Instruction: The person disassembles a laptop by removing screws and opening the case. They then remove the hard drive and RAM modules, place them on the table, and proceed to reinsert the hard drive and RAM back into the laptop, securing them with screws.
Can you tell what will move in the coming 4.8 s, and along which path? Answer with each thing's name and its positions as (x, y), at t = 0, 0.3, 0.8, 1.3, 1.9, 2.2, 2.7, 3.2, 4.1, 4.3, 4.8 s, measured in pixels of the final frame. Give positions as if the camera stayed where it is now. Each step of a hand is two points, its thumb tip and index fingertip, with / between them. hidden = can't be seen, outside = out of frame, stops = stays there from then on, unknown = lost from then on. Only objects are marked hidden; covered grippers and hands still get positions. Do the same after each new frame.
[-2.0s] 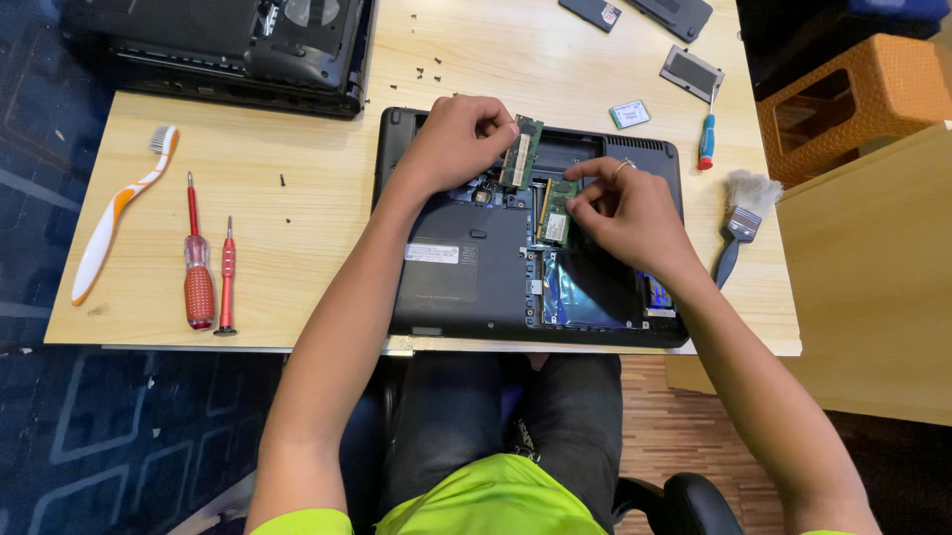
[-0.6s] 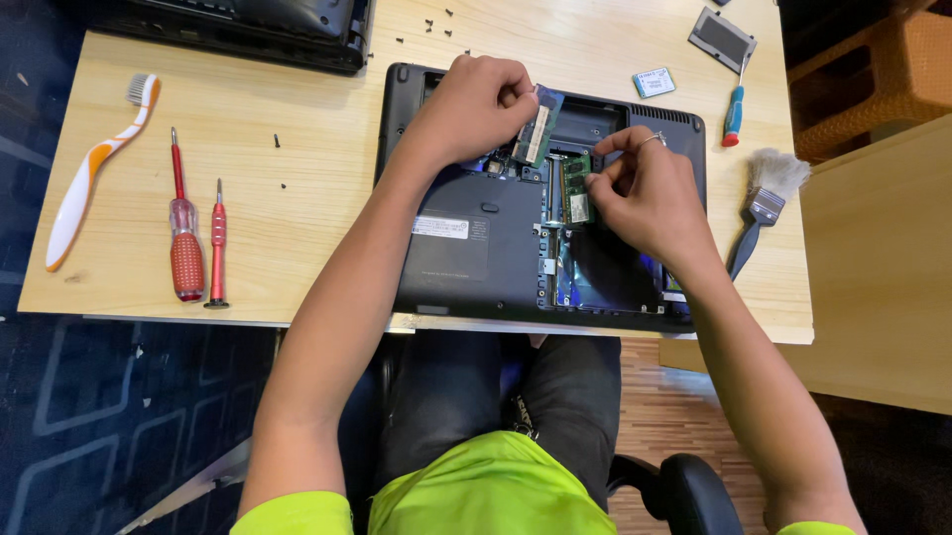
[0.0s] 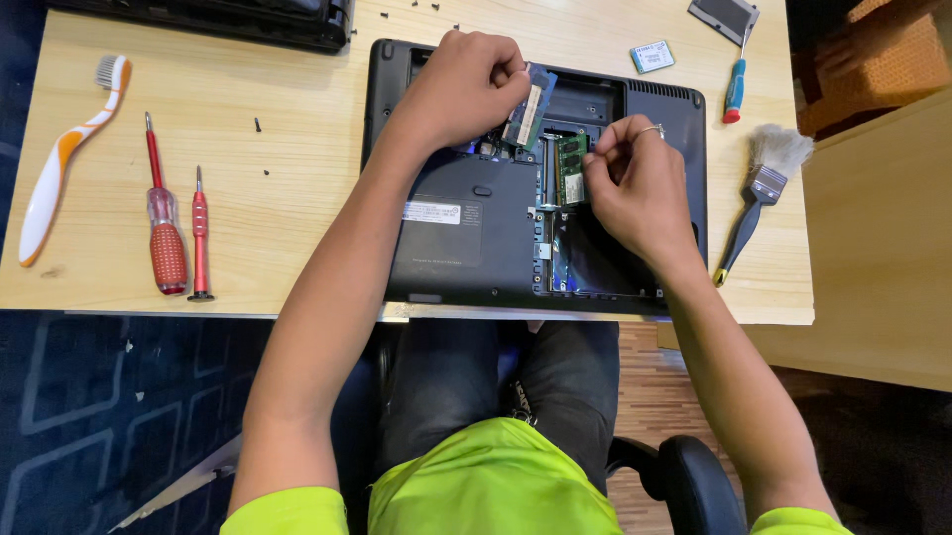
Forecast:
right hand: (598, 165)/(604, 162) (599, 165)/(611, 165) (587, 176)/(601, 167) (593, 212)/(583, 171) (583, 211)/(579, 171) (583, 205)/(569, 145) (574, 212)/(586, 141) (560, 205)/(565, 147) (573, 210)/(571, 148) (569, 208)/(567, 149) (563, 207)/(570, 141)

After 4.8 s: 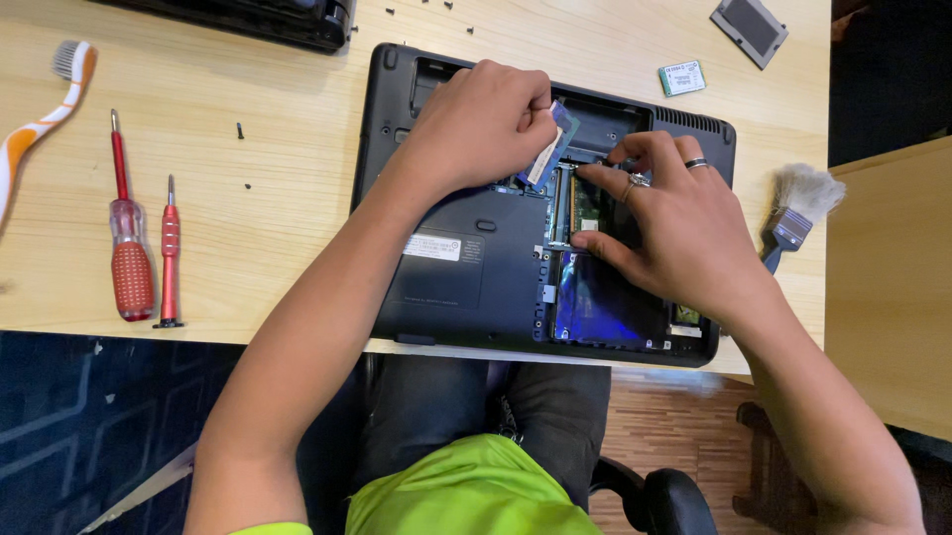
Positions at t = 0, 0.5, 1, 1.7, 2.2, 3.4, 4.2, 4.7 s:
blue-green RAM module with long label: (549, 146) (550, 144) (573, 131) hidden hidden (539, 184) stops
slim red precision screwdriver: (170, 251) (170, 251) (170, 251) (170, 251) (170, 251) (170, 251) (170, 251) (214, 237)
left hand: (534, 124)/(526, 143) (533, 124)/(524, 142) (566, 114)/(559, 131) (546, 157)/(525, 171) (560, 168)/(553, 164) (150, 266)/(136, 289) (171, 257)/(137, 264) (219, 245)/(171, 227)
right hand: (575, 249)/(588, 176) (574, 248)/(583, 177) (627, 205)/(627, 164) (737, 215)/(734, 199) (687, 214)/(687, 196) (689, 214)/(687, 201) (703, 224)/(698, 209) (692, 228)/(692, 207)

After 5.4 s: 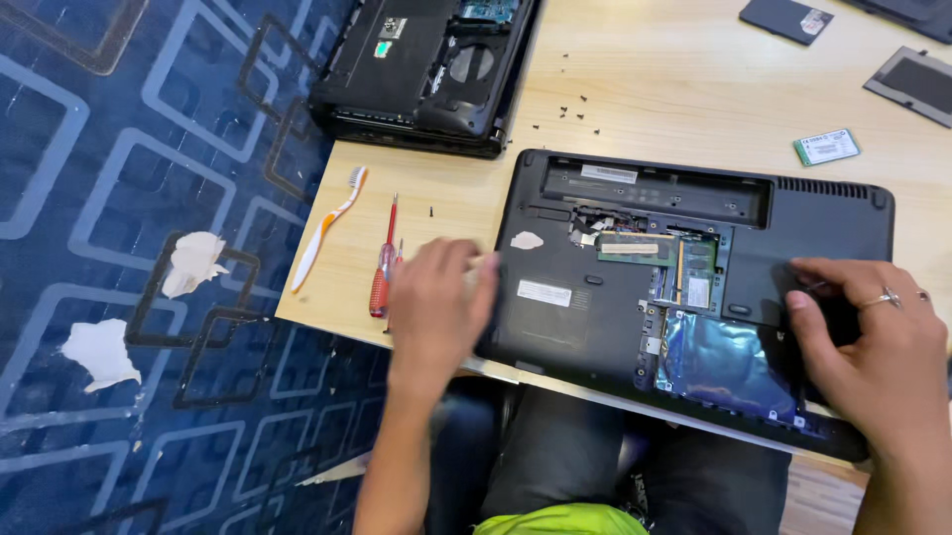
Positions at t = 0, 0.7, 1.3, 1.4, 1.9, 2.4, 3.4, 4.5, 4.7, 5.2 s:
slim red precision screwdriver: (397, 267) (401, 299) (706, 387) (738, 370) (771, 291) (741, 263) (713, 265) (722, 267) stops
left hand: (491, 273)/(484, 265) (403, 345)/(389, 372) (631, 436)/(635, 443) (670, 426)/(668, 430) (679, 296)/(677, 275) (674, 294)/(661, 282) (662, 293)/(662, 275) (665, 291)/(682, 269) (678, 296)/(688, 270) (674, 287)/(687, 256)
right hand: (801, 305)/(801, 275) (806, 300)/(803, 277) (645, 411)/(615, 382) (704, 384)/(668, 369) (796, 311)/(792, 286) (768, 277)/(768, 272) (738, 277)/(769, 287) (752, 284)/(779, 298) (749, 288)/(781, 299) (745, 286)/(781, 300)

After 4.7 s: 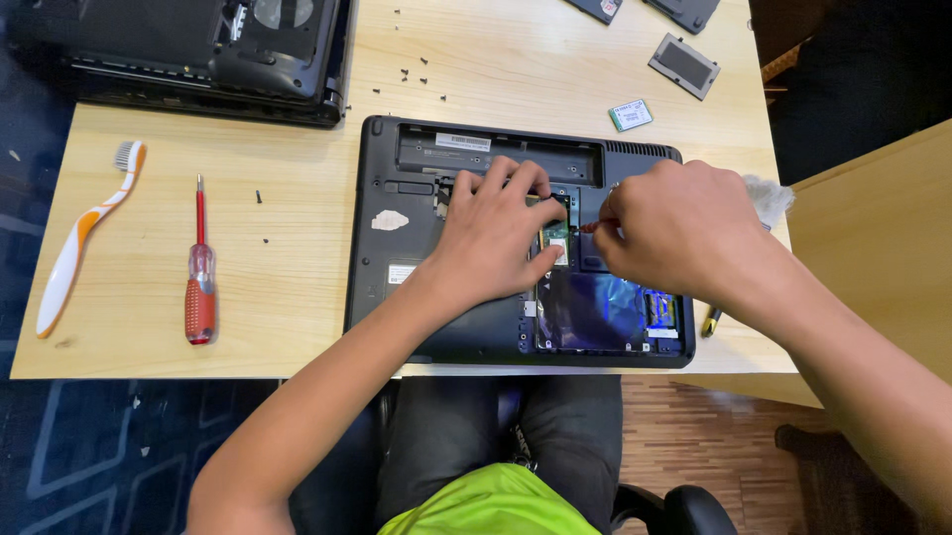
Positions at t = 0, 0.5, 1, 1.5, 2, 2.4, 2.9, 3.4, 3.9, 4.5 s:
slim red precision screwdriver: (592, 227) (592, 229) (609, 220) (612, 223) (606, 231) (608, 222) (620, 225) (615, 225) (595, 254) (585, 226)
left hand: (549, 258)/(555, 231) (544, 249)/(551, 219) (546, 254)/(537, 208) (575, 270)/(551, 207) (557, 248)/(542, 212) (559, 259)/(541, 217) (570, 260)/(549, 210) (557, 259)/(551, 212) (555, 252)/(544, 218) (543, 246)/(535, 202)
right hand: (612, 242)/(634, 248) (609, 241)/(633, 249) (629, 221)/(628, 244) (634, 233)/(616, 241) (613, 249)/(617, 239) (633, 219)/(616, 230) (631, 239)/(605, 229) (625, 240)/(618, 232) (608, 269)/(616, 267) (593, 224)/(605, 238)

